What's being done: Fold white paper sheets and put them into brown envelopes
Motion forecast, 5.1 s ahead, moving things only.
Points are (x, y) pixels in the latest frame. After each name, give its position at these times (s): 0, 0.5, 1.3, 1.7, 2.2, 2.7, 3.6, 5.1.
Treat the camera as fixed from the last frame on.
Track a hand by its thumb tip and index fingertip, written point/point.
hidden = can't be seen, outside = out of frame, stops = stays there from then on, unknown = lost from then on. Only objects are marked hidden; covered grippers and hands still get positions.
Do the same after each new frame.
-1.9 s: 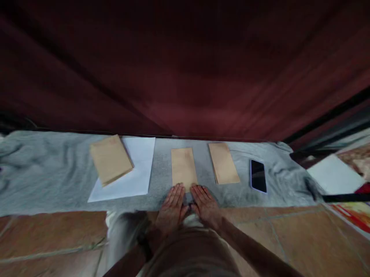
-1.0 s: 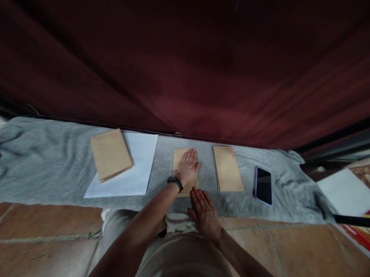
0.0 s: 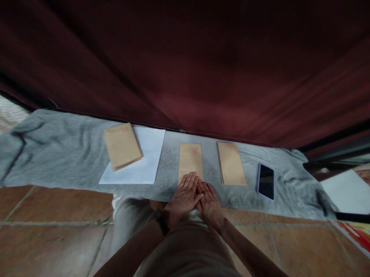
left hand: (202, 196)/(199, 179) (192, 204)/(190, 183) (191, 204)/(192, 187) (191, 203)/(192, 186) (190, 202)/(191, 187) (187, 198)/(185, 183) (183, 179)/(181, 165) (191, 189)/(194, 179)
right hand: (197, 200)/(196, 185) (200, 198)/(200, 184) (182, 171)/(179, 163) (187, 154)/(191, 146) (188, 198)/(189, 182) (195, 201)/(198, 184) (193, 200)/(195, 184) (200, 182)/(198, 183)

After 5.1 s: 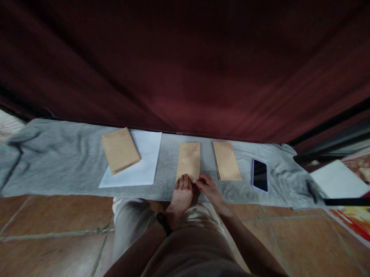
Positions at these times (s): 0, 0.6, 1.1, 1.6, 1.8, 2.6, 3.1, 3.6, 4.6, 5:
left hand: (189, 187)/(192, 177) (186, 176)/(185, 177) (183, 178)/(177, 178) (183, 180)/(177, 175) (182, 181)/(174, 174) (196, 173)/(198, 164) (196, 160)/(196, 150) (194, 160)/(195, 151) (186, 198)/(189, 184) (185, 203)/(183, 183)
right hand: (197, 179)/(196, 180) (196, 175)/(193, 171) (194, 180)/(194, 174) (190, 190)/(186, 179) (189, 194)/(186, 181) (189, 196)/(187, 184) (190, 195)/(186, 182) (190, 195)/(186, 182) (191, 197)/(193, 180) (194, 196)/(196, 181)

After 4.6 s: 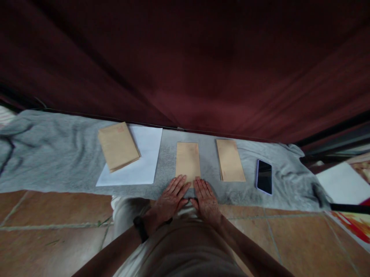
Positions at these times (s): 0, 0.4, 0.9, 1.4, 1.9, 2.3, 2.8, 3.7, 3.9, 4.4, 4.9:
left hand: (187, 200)/(190, 185) (186, 205)/(184, 184) (191, 209)/(190, 189) (191, 210)/(189, 188) (190, 209)/(190, 189) (190, 207)/(190, 188) (190, 208)/(191, 187) (190, 204)/(191, 186) (189, 197)/(190, 180) (187, 168)/(184, 156) (179, 179)/(176, 172)
right hand: (192, 199)/(195, 182) (196, 198)/(198, 182) (197, 195)/(196, 181) (193, 201)/(193, 185) (195, 191)/(193, 178) (194, 174)/(194, 163) (192, 157)/(195, 148) (193, 194)/(192, 179) (193, 199)/(190, 185) stops

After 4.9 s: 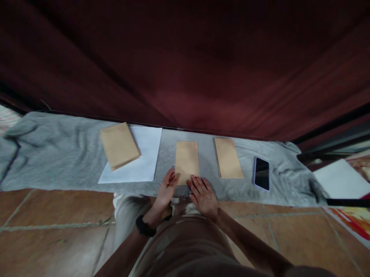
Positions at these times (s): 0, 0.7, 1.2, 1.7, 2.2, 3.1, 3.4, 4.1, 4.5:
brown paper envelope: (187, 162) (194, 150) (185, 158) (188, 162) stops
left hand: (179, 176)/(175, 169) (181, 173)/(180, 169) (188, 180)/(185, 172) (176, 178)/(179, 170) (185, 186)/(189, 177) (182, 178)/(182, 173) (182, 178)/(182, 176) (179, 178)/(182, 176) (185, 195)/(189, 182)
right hand: (191, 195)/(188, 181) (200, 173)/(195, 169) (195, 178)/(193, 179) (193, 190)/(187, 185) (191, 195)/(186, 183) (195, 186)/(191, 175) (191, 193)/(187, 181) stops

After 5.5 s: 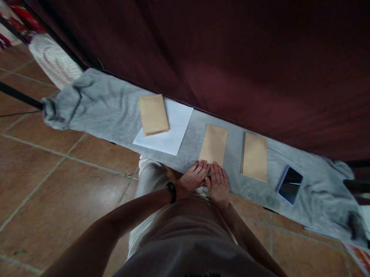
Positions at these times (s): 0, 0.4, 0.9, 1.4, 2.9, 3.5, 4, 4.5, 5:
left hand: (207, 180)/(210, 167) (205, 179)/(207, 164) (208, 180)/(210, 165) (207, 177)/(211, 166) (212, 183)/(213, 164) (212, 183)/(213, 165) (213, 183)/(214, 169) (214, 184)/(216, 167) (215, 184)/(219, 168)
right hand: (207, 178)/(211, 165) (208, 177)/(215, 165) (211, 178)/(218, 166) (210, 175)/(210, 164) (214, 137)/(217, 128) (208, 149)/(209, 138) (208, 159)/(205, 150) (210, 138)/(210, 129) (216, 145)/(221, 136)

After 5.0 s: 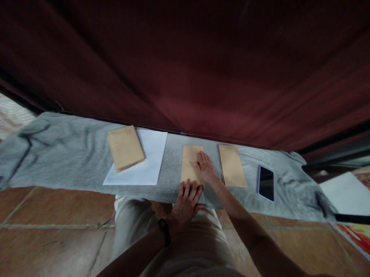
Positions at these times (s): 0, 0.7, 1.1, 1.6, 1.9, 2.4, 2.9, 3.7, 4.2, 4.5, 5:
brown paper envelope: (193, 165) (193, 165) (193, 165) (193, 165) (193, 165) (193, 165) (193, 167) (199, 153) (195, 166) (190, 165) (190, 164)
left hand: (203, 205)/(203, 187) (195, 206)/(191, 186) (188, 203)/(184, 184) (197, 206)/(195, 187) (191, 206)/(189, 186) (190, 205)/(189, 187) (190, 196)/(189, 185) (187, 175)/(188, 174) (195, 184)/(190, 173) (184, 183)/(183, 171) (186, 182)/(186, 171)
right hand: (196, 164)/(198, 155) (194, 199)/(193, 183) (196, 201)/(196, 186) (197, 202)/(198, 188) (198, 201)/(197, 188) (201, 195)/(196, 188) (200, 191)/(196, 189) (203, 180)/(199, 174) (201, 184)/(200, 187) (196, 191)/(192, 193) (194, 194)/(192, 181)

